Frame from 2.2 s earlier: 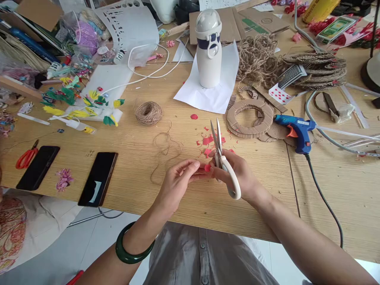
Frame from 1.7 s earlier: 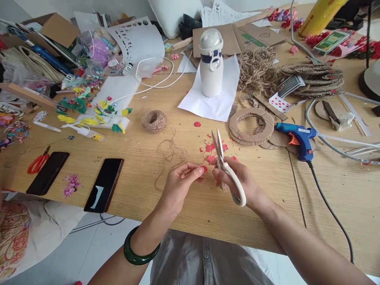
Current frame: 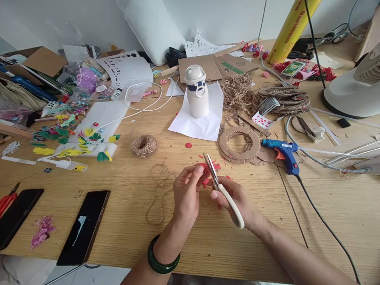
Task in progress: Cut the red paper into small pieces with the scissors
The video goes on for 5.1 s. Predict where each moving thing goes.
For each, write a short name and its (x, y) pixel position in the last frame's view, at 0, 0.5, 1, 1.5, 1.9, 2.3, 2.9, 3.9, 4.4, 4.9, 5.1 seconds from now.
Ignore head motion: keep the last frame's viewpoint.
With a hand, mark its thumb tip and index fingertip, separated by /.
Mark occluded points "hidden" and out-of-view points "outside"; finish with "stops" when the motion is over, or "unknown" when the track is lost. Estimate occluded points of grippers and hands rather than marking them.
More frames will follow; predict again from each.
small rounded red paper piece: (203, 168) (200, 168) (200, 168) (211, 174) (202, 168) (200, 170) (203, 171) stops
left hand: (203, 166)/(202, 168) (200, 169)/(200, 170) (199, 168)/(199, 170) (210, 173)/(213, 174) (201, 170)/(202, 171) (200, 170)/(200, 173) stops
right hand: (207, 195)/(211, 192) (208, 193)/(209, 190) (204, 196)/(208, 191) (208, 193)/(211, 189) (209, 189)/(212, 190) (203, 200)/(208, 191) stops

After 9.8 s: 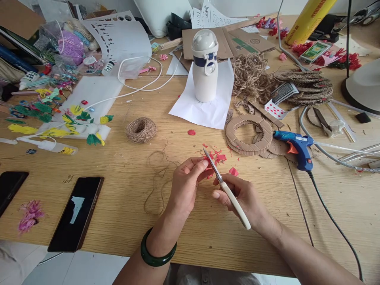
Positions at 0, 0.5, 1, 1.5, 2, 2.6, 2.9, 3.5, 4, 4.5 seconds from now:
white-handled scissors: (223, 184) (223, 185) (223, 185) (223, 185) (223, 185) (223, 185) (223, 186) (223, 186) (241, 175) (240, 174)
small rounded red paper piece: (208, 160) (207, 160) (208, 160) (208, 161) (206, 159) (207, 159) (207, 160) (206, 160) (219, 173) (223, 179)
left hand: (208, 159)/(208, 161) (205, 159)/(206, 160) (208, 159)/(210, 162) (209, 160)/(210, 162) (206, 159)/(207, 161) (207, 159)/(208, 160) (208, 159)/(209, 161) (207, 159)/(208, 161) (222, 172)/(221, 175) (224, 175)/(224, 176)
right hand: (209, 196)/(215, 190) (208, 195)/(216, 191) (208, 196)/(214, 188) (208, 195)/(216, 190) (208, 194)/(216, 191) (208, 194)/(216, 191) (208, 196)/(215, 189) (208, 195)/(216, 191) (222, 177)/(227, 172) (221, 180)/(228, 169)

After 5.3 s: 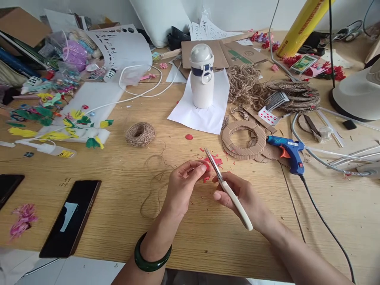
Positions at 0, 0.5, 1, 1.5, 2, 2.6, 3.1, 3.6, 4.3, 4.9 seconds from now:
white-handled scissors: (224, 185) (222, 187) (222, 186) (222, 186) (221, 186) (220, 187) (224, 181) (227, 178) stops
small rounded red paper piece: (206, 166) (205, 167) (207, 167) (207, 167) (206, 166) (204, 165) (197, 170) (190, 175) (192, 174) (193, 178)
left hand: (206, 165)/(207, 167) (206, 165)/(206, 168) (207, 165)/(206, 168) (207, 166)/(208, 168) (207, 164)/(207, 166) (205, 163)/(204, 165) (196, 159)/(199, 163) (188, 156)/(192, 151) (192, 174)/(193, 172) (192, 175)/(192, 177)
right hand: (208, 196)/(212, 186) (206, 199)/(213, 189) (207, 197)/(214, 192) (206, 196)/(215, 192) (206, 197)/(213, 191) (205, 197)/(214, 193) (210, 185)/(216, 186) (213, 182)/(217, 182) stops

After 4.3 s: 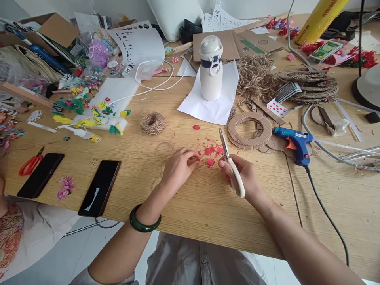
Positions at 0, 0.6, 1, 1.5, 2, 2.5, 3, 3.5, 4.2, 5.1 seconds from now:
white-handled scissors: (230, 162) (230, 163) (224, 166) (229, 169) (228, 170) (219, 177) stops
small rounded red paper piece: (198, 160) (198, 163) (204, 164) (216, 172) (217, 174) (200, 160) (203, 161) (204, 163) stops
left hand: (198, 160)/(199, 158) (198, 161)/(198, 163) (203, 162)/(200, 158) (215, 171)/(213, 167) (216, 174)/(215, 174) (199, 160)/(200, 162) stops
right hand: (216, 163)/(221, 167) (216, 163)/(221, 167) (212, 169)/(215, 168) (219, 177)/(223, 179) (215, 175)/(224, 180) (204, 191)/(210, 182) (202, 192)/(211, 183) (202, 190)/(211, 184) stops

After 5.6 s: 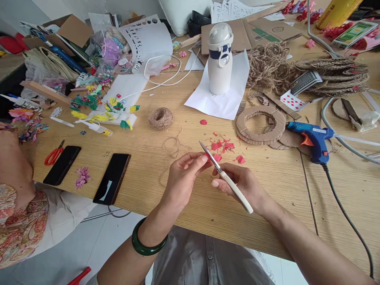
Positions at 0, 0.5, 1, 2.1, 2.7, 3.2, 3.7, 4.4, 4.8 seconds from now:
white-handled scissors: (223, 175) (225, 172) (231, 164) (234, 161) (262, 147) (253, 150) (250, 151) stops
small rounded red paper piece: (208, 157) (200, 154) (198, 145) (203, 120) (208, 120) stops
small square red paper piece: hidden hidden (220, 158) (220, 158) (220, 158) (220, 158) (222, 157) (225, 154) (230, 159)
left hand: (208, 157)/(207, 157) (200, 154)/(200, 156) (196, 144)/(196, 147) (200, 118)/(201, 125) (219, 158)/(215, 155) (215, 153)/(216, 154) (221, 156)/(220, 158) (223, 154)/(221, 156) (227, 159)/(225, 160)
right hand: (209, 183)/(216, 181) (210, 178)/(217, 176) (216, 166)/(225, 171) (220, 162)/(229, 169) (254, 138)/(247, 149) (241, 144)/(242, 157) (238, 146)/(240, 158) (230, 157)/(237, 149) (228, 158)/(236, 151)

